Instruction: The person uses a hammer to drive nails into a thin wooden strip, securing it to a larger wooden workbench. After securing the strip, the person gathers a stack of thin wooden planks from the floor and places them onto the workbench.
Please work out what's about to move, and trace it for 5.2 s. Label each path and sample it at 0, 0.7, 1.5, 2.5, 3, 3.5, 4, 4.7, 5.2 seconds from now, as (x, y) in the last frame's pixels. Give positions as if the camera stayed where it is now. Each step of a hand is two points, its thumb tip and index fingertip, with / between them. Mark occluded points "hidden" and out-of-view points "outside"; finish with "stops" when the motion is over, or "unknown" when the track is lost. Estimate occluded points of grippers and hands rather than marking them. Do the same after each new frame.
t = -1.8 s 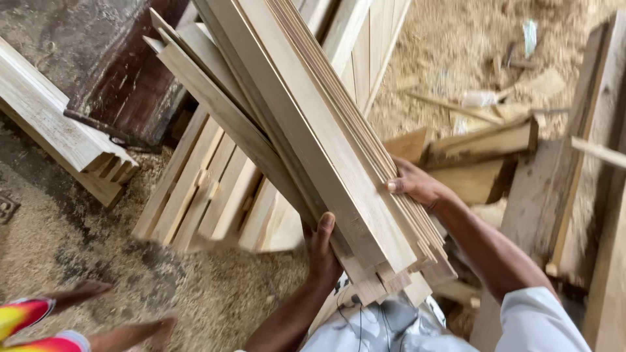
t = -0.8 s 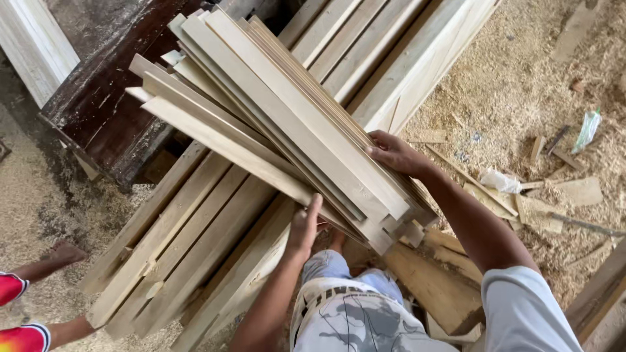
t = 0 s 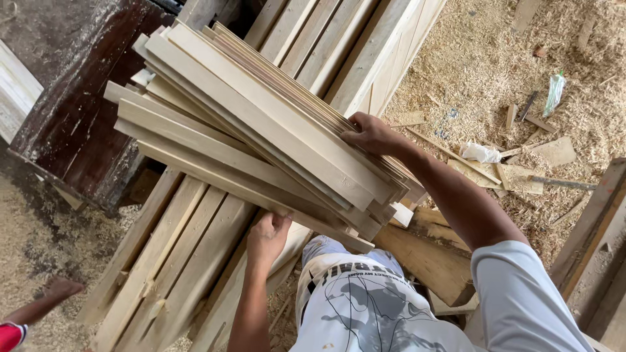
large stack of thin wooden planks: (259, 137) (250, 131) (276, 122) hidden hidden hidden hidden hidden hidden
bundle of thin wooden slats: (313, 108) (306, 95) (384, 96) outside outside outside outside outside outside
left hand: (290, 215)/(281, 220) (345, 159)/(333, 133) (388, 124)/(380, 96) outside outside outside outside outside outside
right hand: (342, 137)/(348, 132) (343, 135)/(349, 116) (422, 185)/(434, 158) outside outside outside outside outside outside

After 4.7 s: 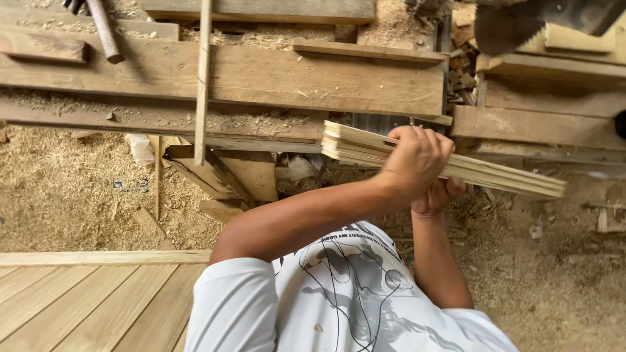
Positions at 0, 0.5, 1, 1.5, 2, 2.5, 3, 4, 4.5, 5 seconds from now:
bundle of thin wooden slats: (440, 163) (450, 131) (219, 13) outside outside outside (392, 96) (343, 62) (346, 56) (330, 58)
left hand: (428, 152)/(424, 131) (375, 127)/(376, 107) (258, 28)/outside (252, 26)/(208, 8) (259, 31)/(214, 19) (271, 50)/(230, 27) (304, 92)/(314, 66) (298, 68)/(305, 47) (298, 53)/(313, 40) (284, 52)/(291, 26)
right hand: (438, 167)/(438, 137) (492, 128)/(497, 103) outside outside outside outside (413, 102)/(428, 72) (388, 85)/(394, 51) (398, 76)/(398, 50) (377, 82)/(383, 39)

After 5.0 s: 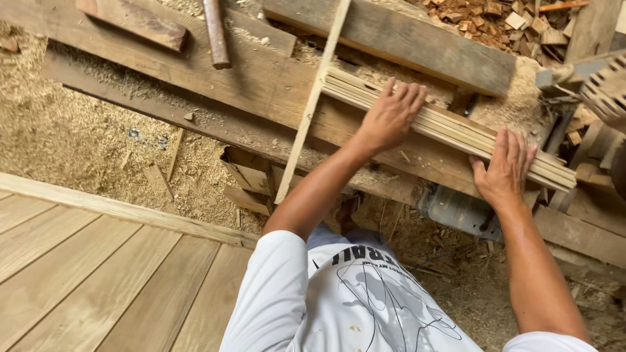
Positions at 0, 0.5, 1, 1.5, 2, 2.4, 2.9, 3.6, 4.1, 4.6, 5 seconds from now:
bundle of thin wooden slats: (445, 129) (434, 123) (443, 124) (448, 124) (458, 129) (456, 134) (456, 132) (452, 131) (474, 144) (474, 144) hidden
left hand: (406, 112)/(424, 87) (410, 110)/(427, 79) (409, 114)/(426, 79) (409, 118)/(427, 78) (403, 124)/(420, 87) (409, 123)/(428, 85) (486, 156)/(517, 127) (483, 157)/(504, 126) (495, 179)/(529, 146) (355, 313)/(351, 305) outside
right hand: (477, 163)/(507, 128) (463, 158)/(513, 126) (606, 227)/(585, 213) (585, 190)/(569, 178) (530, 185)/(586, 173) (504, 165)/(515, 146) (509, 165)/(519, 145) outside (615, 326)/(617, 320) outside outside

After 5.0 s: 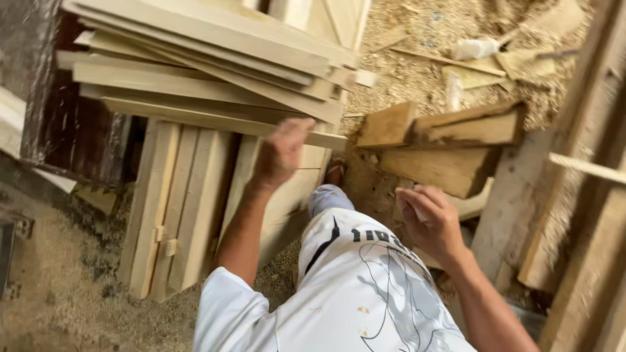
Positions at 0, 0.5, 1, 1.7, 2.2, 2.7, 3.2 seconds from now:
bundle of thin wooden slats: (201, 29) (201, 29) (203, 29) (204, 34) (187, 63) (188, 72) (198, 74)
left hand: (300, 133)/(309, 122) (201, 82)/(193, 69) (196, 77)/(192, 68) (189, 42)/(201, 43) (130, 43)/(154, 39) (155, 66)/(165, 59) (163, 59)/(182, 38)
right hand: (404, 202)/(401, 192) (243, 88)/(234, 5) (250, 77)/(250, 27) (234, 62)/(238, 44) (186, 69)/(198, 56) (232, 108)/(219, 95) (220, 121)/(224, 97)

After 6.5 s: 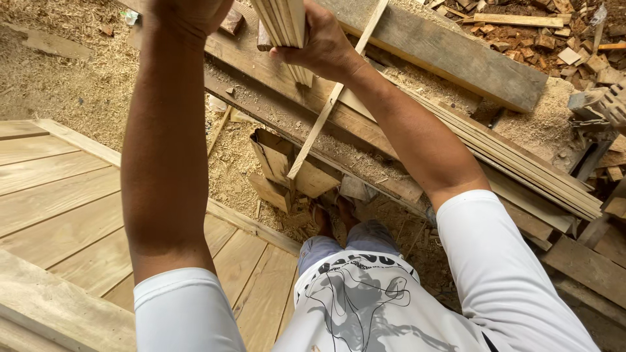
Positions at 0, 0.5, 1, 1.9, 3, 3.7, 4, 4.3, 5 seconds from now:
bundle of thin wooden slats: (289, 29) (284, 24) (387, 98) (405, 225) (414, 237) (451, 202) (451, 172) (458, 164) (464, 164)
right hand: (274, 56)/(279, 20) (272, 56)/(278, 17) (309, 160)/(317, 133) (461, 167)/(470, 177) (484, 163)/(478, 160) (460, 137)/(461, 146) (451, 141)/(459, 142) (455, 134)/(463, 136) (504, 201)/(525, 179)

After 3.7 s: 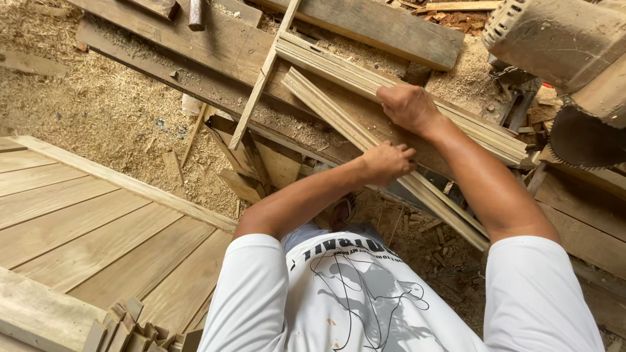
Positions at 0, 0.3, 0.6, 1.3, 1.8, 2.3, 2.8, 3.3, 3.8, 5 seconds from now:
bundle of thin wooden slats: (386, 159) (386, 132) (387, 120) (390, 118) (389, 118) (383, 114) (391, 113) (385, 116) (385, 115) (399, 129)
left hand: (394, 180)/(413, 170) (402, 142)/(418, 140) (396, 132)/(417, 127) (398, 132)/(424, 114) (388, 135)/(424, 112) (398, 135)/(422, 93) (397, 134)/(416, 86) (392, 137)/(412, 80) (392, 135)/(412, 81) (394, 112)/(416, 88)
right hand: (385, 94)/(387, 102) (377, 99)/(384, 99) (376, 89)/(385, 91) (433, 151)/(444, 124) (436, 145)/(444, 122) (425, 147)/(447, 126) (551, 166)/(545, 145) (542, 179)/(529, 175) (523, 180)/(514, 178) (513, 154)/(517, 150)

